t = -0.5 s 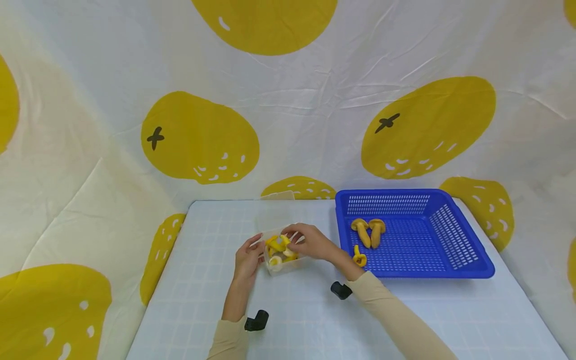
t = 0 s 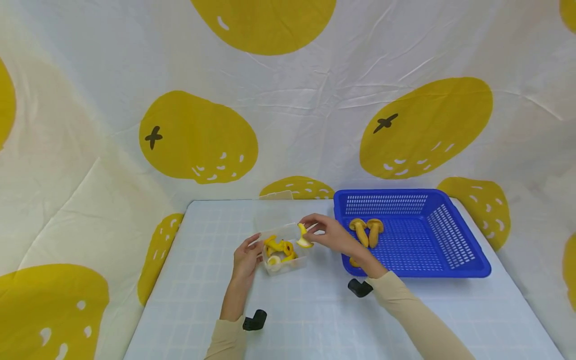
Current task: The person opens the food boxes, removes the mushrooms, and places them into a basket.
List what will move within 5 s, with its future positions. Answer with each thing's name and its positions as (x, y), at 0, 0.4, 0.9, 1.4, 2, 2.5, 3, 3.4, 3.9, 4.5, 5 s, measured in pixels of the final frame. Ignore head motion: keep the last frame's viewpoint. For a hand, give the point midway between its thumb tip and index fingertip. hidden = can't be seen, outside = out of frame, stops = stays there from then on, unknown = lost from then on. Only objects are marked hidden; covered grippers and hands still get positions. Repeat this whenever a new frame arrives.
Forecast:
small yellow chanterelle mushroom: (303, 237) (321, 231) (348, 230) (367, 240) (370, 254) stops
right hand: (301, 232) (321, 227) (350, 225) (369, 233) (368, 251) (364, 246) (349, 233) (337, 228) (311, 227) (284, 238) (271, 243)

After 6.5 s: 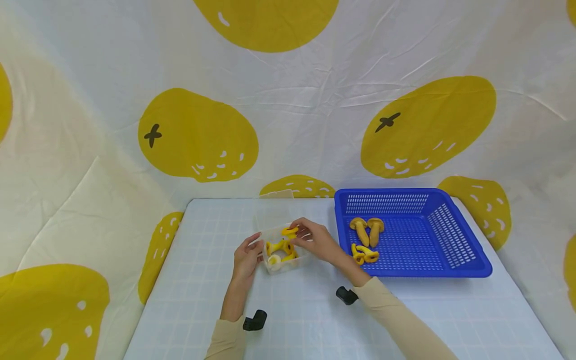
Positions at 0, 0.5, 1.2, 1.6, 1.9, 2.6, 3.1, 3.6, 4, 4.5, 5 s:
small yellow chanterelle mushroom: (290, 232) (310, 226) (347, 220) (369, 226) (380, 233) (381, 248) stops
right hand: (289, 236) (310, 230) (349, 224) (372, 229) (382, 237) (383, 252) (374, 239) (355, 231) (333, 229) (303, 235) (281, 247)

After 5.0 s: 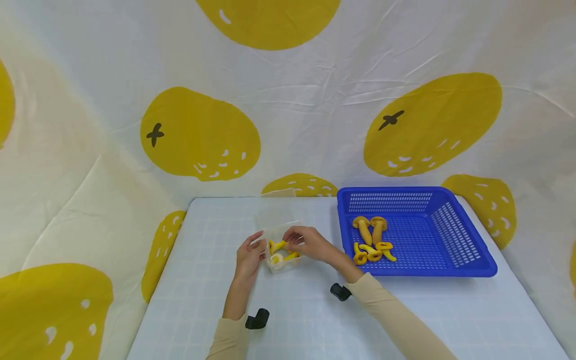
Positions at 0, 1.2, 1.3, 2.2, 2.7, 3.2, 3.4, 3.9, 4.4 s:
small yellow mushroom with pale cap: (276, 259) (275, 254) (276, 252) (297, 236) (320, 230) (347, 227) (358, 226) (384, 233) (399, 239)
right hand: (284, 246) (272, 255) (272, 252) (295, 231) (319, 225) (348, 221) (362, 220) (389, 226) (401, 232)

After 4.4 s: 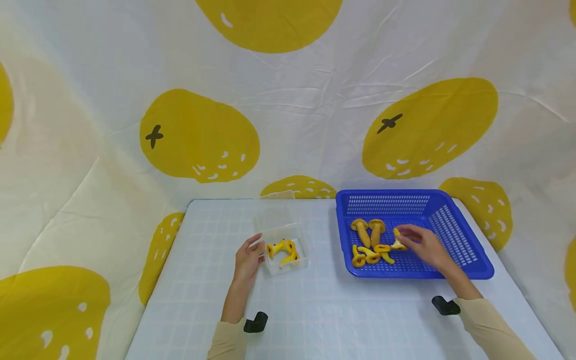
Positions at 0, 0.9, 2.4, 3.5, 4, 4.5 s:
right hand: (399, 235) (389, 244) (326, 226) (279, 245) (271, 253) (271, 258)

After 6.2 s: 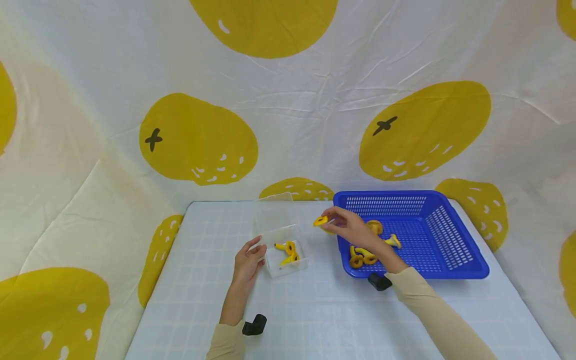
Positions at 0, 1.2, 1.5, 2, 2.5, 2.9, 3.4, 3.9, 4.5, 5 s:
small yellow chanterelle mushroom: (321, 222) (378, 230) (390, 240) (392, 250) stops
right hand: (322, 224) (383, 231) (393, 240) (397, 252) (397, 248) (385, 235) (364, 226) (335, 222) (306, 228) (286, 237)

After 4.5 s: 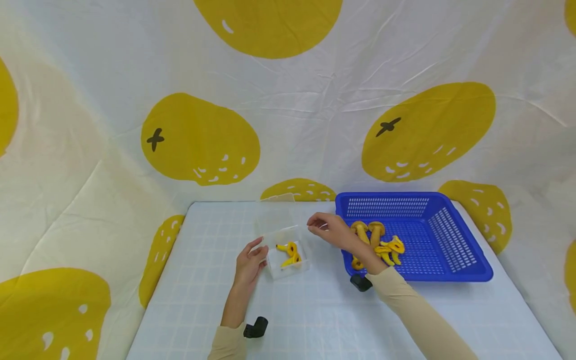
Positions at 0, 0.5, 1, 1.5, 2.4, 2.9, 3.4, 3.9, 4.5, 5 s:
small yellow chanterelle mushroom: (284, 248) (284, 248) (284, 248) hidden hidden (283, 247) (295, 241) (314, 234) (344, 221) (365, 214)
right hand: (308, 229) (288, 238) (279, 250) (279, 254) (285, 256) (281, 251) (289, 241) (310, 229) (344, 215) (366, 208)

